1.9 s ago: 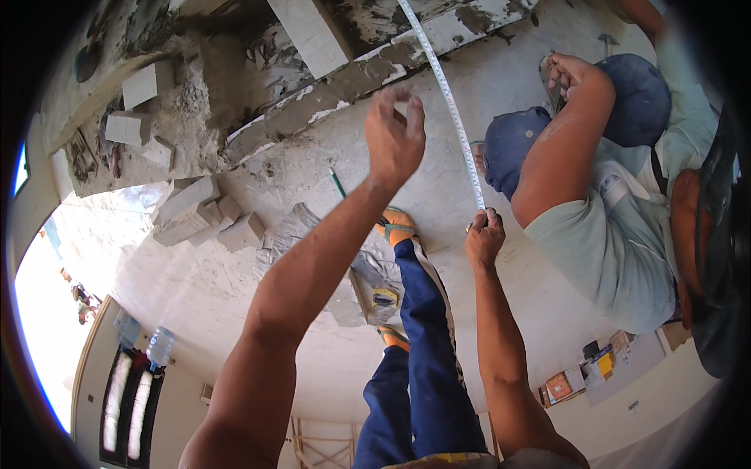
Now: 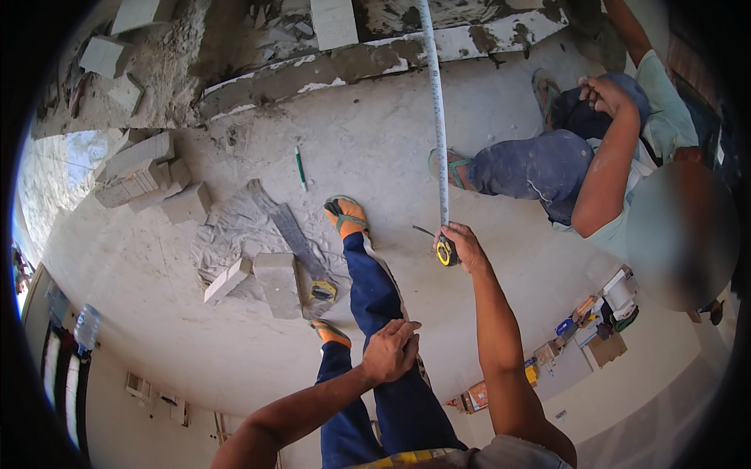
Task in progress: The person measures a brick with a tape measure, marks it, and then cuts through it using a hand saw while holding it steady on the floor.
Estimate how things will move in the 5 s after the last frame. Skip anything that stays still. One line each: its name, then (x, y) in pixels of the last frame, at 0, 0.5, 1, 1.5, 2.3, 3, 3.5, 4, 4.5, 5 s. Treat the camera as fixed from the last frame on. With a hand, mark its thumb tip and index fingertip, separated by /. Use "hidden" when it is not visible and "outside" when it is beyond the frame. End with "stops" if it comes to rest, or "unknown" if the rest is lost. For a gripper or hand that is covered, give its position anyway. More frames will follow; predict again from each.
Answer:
yellow and black tape measure: (446, 250) (462, 230) (466, 224) (466, 221) (466, 222) (399, 318) (351, 373) (334, 343) (321, 327) (311, 322)
wide grey concrete block: (278, 284) (278, 284) (278, 284) (278, 284) (278, 284) (278, 284) (278, 284) (278, 284) (287, 276) (259, 286)
left hand: (415, 338)/(418, 326) (416, 338)/(420, 325) (416, 337)/(421, 322) (416, 336)/(420, 322) (412, 337)/(417, 322) (365, 323)/(362, 305) (331, 360)/(344, 357) (310, 339)/(321, 334) (303, 332)/(310, 325) (287, 324)/(296, 319)
right hand: (443, 226)/(438, 235) (461, 208)/(456, 216) (464, 203)/(460, 211) (465, 201)/(461, 209) (466, 201)/(462, 209) (391, 301)/(388, 307) (348, 371)/(348, 361) (320, 295)/(295, 288) (307, 285)/(280, 308) (248, 312)/(235, 272)

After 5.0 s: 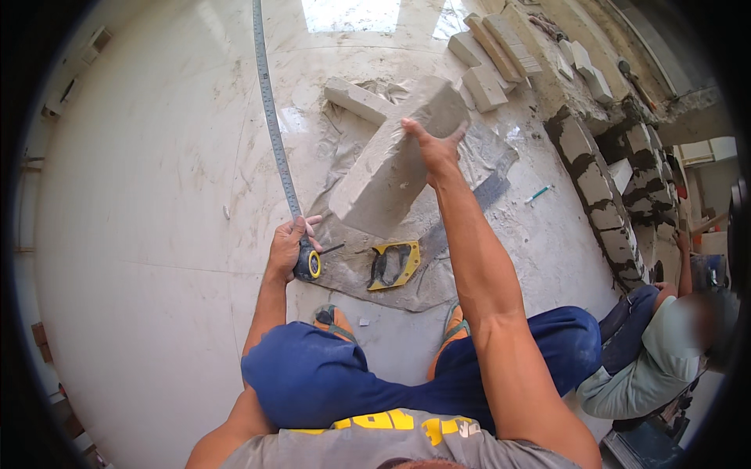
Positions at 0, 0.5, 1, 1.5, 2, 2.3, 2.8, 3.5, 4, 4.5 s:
yellow and black tape measure: (307, 263) (272, 288) (207, 250) (265, 192) (276, 173) (283, 176) (285, 170) (286, 168) (287, 166) (291, 196)
wide grey concrete block: (397, 158) (401, 181) (392, 177) stops
left hand: (298, 215)/(308, 234) (283, 241)/(289, 259) (245, 229)/(233, 247) (306, 180)/(289, 192) (314, 165)/(304, 175) (322, 166)/(312, 177) (320, 166)/(317, 172) (322, 162)/(320, 168) (322, 160)/(321, 167) (324, 189)/(321, 195)
right hand: (397, 128)/(460, 123) (425, 152)/(468, 193) (467, 133)/(459, 91) (449, 148)/(442, 144) (438, 155)/(431, 143) (440, 154)/(435, 144) (433, 151)/(428, 141) (418, 150)/(413, 139) (419, 145)/(418, 142) (426, 171)/(424, 171)

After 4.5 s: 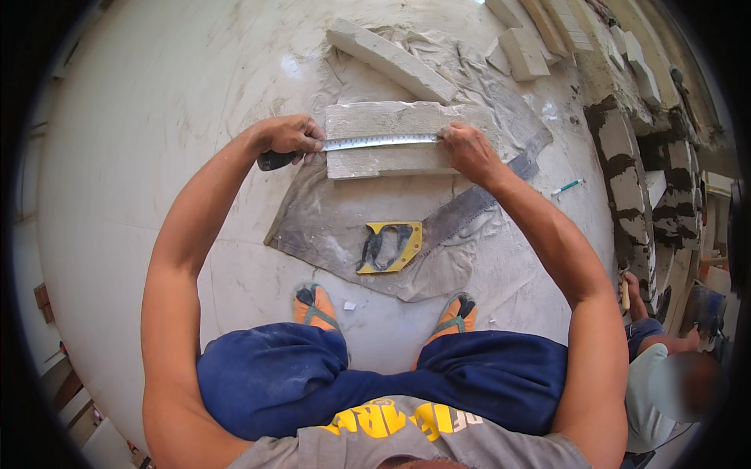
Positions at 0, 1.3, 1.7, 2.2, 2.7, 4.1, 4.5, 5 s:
yellow and black tape measure: (276, 159) (307, 251) stops
wide grey concrete block: (405, 140) (413, 138) (422, 172) (460, 137) (469, 116) (468, 109) stops
hand saw with yellow handle: (446, 222) (446, 215) (507, 245) (549, 252) (542, 217) (526, 183) (533, 191) (538, 182)
left hand: (318, 151)/(314, 158) (374, 157)/(368, 104) (384, 198)/(386, 146) (430, 153)/(439, 106) (445, 129)/(445, 80) (505, 101)/(459, 76) (499, 103)/(457, 80) (480, 127)/(463, 83)
right hand: (445, 141)/(442, 140) (361, 274)/(358, 249) (450, 318)/(461, 305) (532, 294)/(544, 297) (522, 284)/(529, 285) (530, 249)/(536, 229) (541, 252)/(544, 235) (536, 248)/(542, 228)

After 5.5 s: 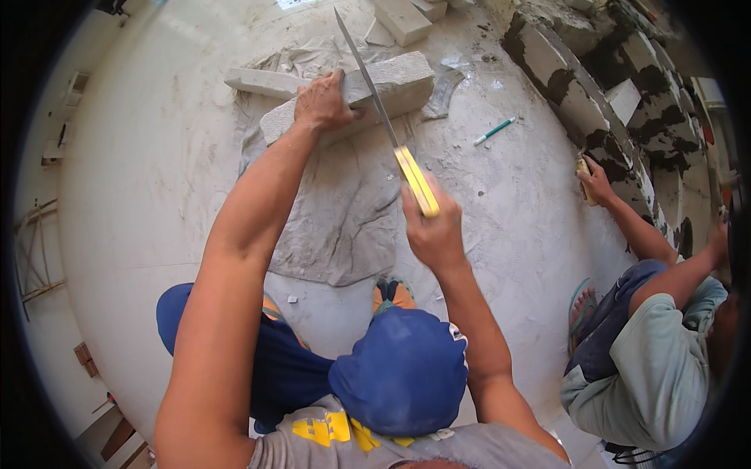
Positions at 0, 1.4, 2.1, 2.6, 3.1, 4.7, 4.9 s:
hand saw with yellow handle: (390, 129) (380, 99) (419, 209) (418, 206) (414, 204) (394, 149) (379, 131)
right hand: (409, 201)/(415, 180) (396, 156)/(403, 154) (436, 275)/(441, 249) (434, 267)/(441, 241) (435, 267)/(439, 243) (414, 203)/(419, 195) (397, 186)/(403, 180)

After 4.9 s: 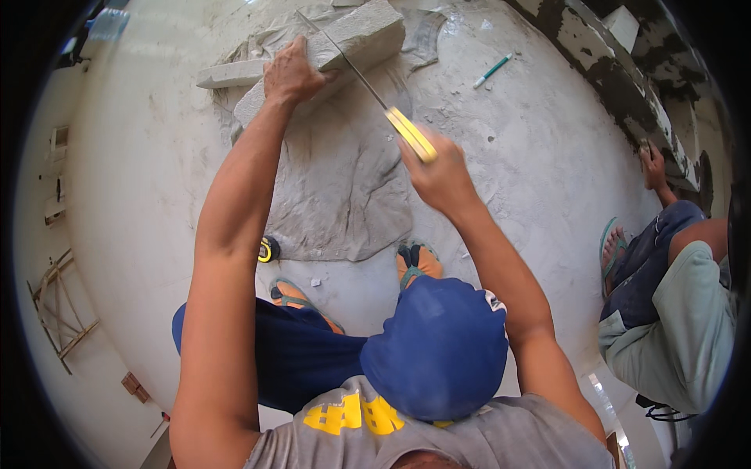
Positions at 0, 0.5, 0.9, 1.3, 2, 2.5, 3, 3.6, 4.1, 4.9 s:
wide grey concrete block: (319, 64) (315, 63) (330, 61) (332, 59) (313, 65) (310, 65) (290, 83) (292, 93) (253, 100) (546, 170)
hand saw with yellow handle: (371, 90) (377, 98) (364, 64) (369, 70) (391, 123) (401, 135) (396, 124) (368, 133) (355, 120) (358, 118)
left hand: (335, 72)/(305, 49) (332, 70)/(301, 48) (347, 69)/(317, 45) (347, 70)/(318, 42) (327, 70)/(298, 47) (329, 71)/(300, 49) (324, 65)/(296, 39) (310, 106)/(281, 78) (227, 48)/(230, 49) (446, 198)/(438, 178)
right hand: (402, 145)/(407, 138) (410, 157)/(414, 147) (405, 123)/(411, 122) (394, 111)/(403, 109) (429, 183)/(429, 168) (435, 193)/(437, 174) (429, 184)/(436, 168) (385, 209)/(399, 175) (347, 203)/(372, 158) (550, 181)/(544, 172)

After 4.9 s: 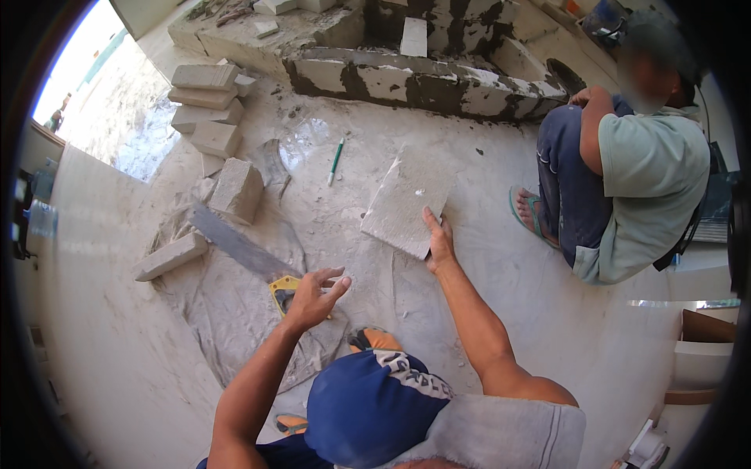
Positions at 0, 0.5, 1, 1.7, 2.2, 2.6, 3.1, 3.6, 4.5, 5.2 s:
wide grey concrete block: (407, 206) (454, 142) (443, 140) (368, 184) (273, 196) (384, 146) (347, 167) (441, 78) stops
left hand: (348, 282)/(340, 271) (206, 315)/(201, 307) (188, 342)/(185, 349) (397, 254)/(358, 213) (408, 266)/(389, 225) (311, 296)/(306, 292) (184, 313)/(181, 319) (160, 358)/(159, 353) (164, 320)/(165, 320) (163, 338)/(165, 338)
right hand: (425, 209)/(422, 205) (465, 149)/(462, 157) (460, 153)/(454, 161) (407, 211)/(388, 207) (389, 205)/(410, 188) (446, 138)/(462, 130) (451, 164)/(480, 159) (364, 331)/(379, 333) (219, 248)/(212, 242) (195, 235)/(189, 227)

